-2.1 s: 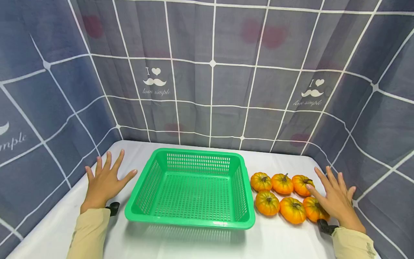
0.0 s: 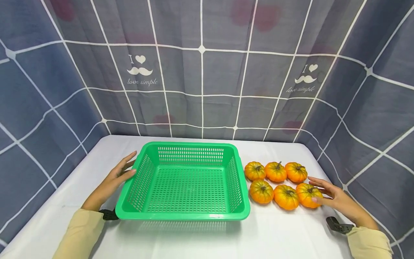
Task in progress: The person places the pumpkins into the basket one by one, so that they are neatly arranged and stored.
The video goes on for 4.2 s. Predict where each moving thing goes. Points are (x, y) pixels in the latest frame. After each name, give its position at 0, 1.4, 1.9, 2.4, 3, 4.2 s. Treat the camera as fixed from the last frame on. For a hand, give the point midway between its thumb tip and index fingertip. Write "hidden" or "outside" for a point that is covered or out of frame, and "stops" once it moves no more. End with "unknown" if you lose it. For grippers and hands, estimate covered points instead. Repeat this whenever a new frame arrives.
small orange pumpkin: (309, 196) (313, 190) (309, 184) (297, 176) (279, 172) (252, 168)
left hand: (130, 162) (139, 165) stops
right hand: (311, 189) (316, 192) (311, 185) (300, 177) (282, 172) (253, 167)

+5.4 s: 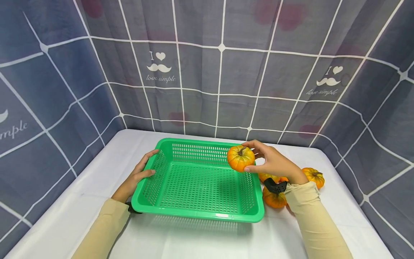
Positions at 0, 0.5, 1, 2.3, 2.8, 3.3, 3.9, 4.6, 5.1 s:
small orange pumpkin: (241, 158) (225, 157) (213, 157) (191, 158) (184, 162) (180, 164) stops
right hand: (242, 159) (226, 157) (213, 158) (190, 158) (183, 162) (179, 165) (177, 166) (180, 157) (183, 151)

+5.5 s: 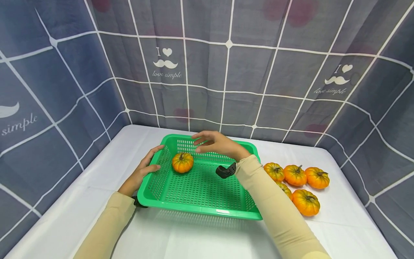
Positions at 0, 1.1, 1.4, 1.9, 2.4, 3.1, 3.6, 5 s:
right hand: (192, 146) (214, 146) (222, 147) (236, 151) (251, 155) (267, 161) (279, 172) (307, 190)

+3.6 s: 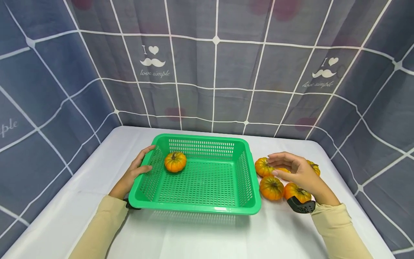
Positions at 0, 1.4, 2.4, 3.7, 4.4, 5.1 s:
small orange pumpkin: (298, 194) (298, 194) (298, 195) (301, 189) (295, 182) (281, 176)
right hand: (270, 167) (298, 183) (301, 194) (303, 192) (297, 185) (281, 178)

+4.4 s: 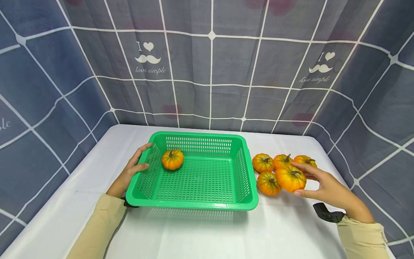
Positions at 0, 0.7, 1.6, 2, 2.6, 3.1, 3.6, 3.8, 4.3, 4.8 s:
small orange pumpkin: (290, 178) (277, 172) (259, 167) (251, 166) (241, 163) (232, 160) (220, 158) (216, 157) (208, 157) (201, 154)
right hand: (294, 181) (278, 174) (260, 168) (253, 166) (244, 163) (234, 159) (222, 157) (218, 157) (209, 156) (202, 154)

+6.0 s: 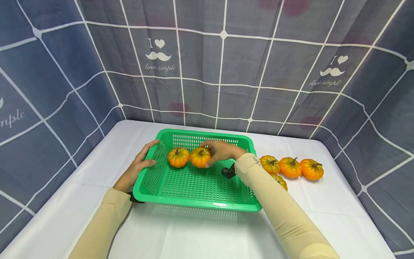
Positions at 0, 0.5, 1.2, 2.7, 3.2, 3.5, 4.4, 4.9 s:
right hand: (201, 157) (201, 160) (199, 158) (213, 146) (226, 147) (240, 147) (278, 163) (286, 175)

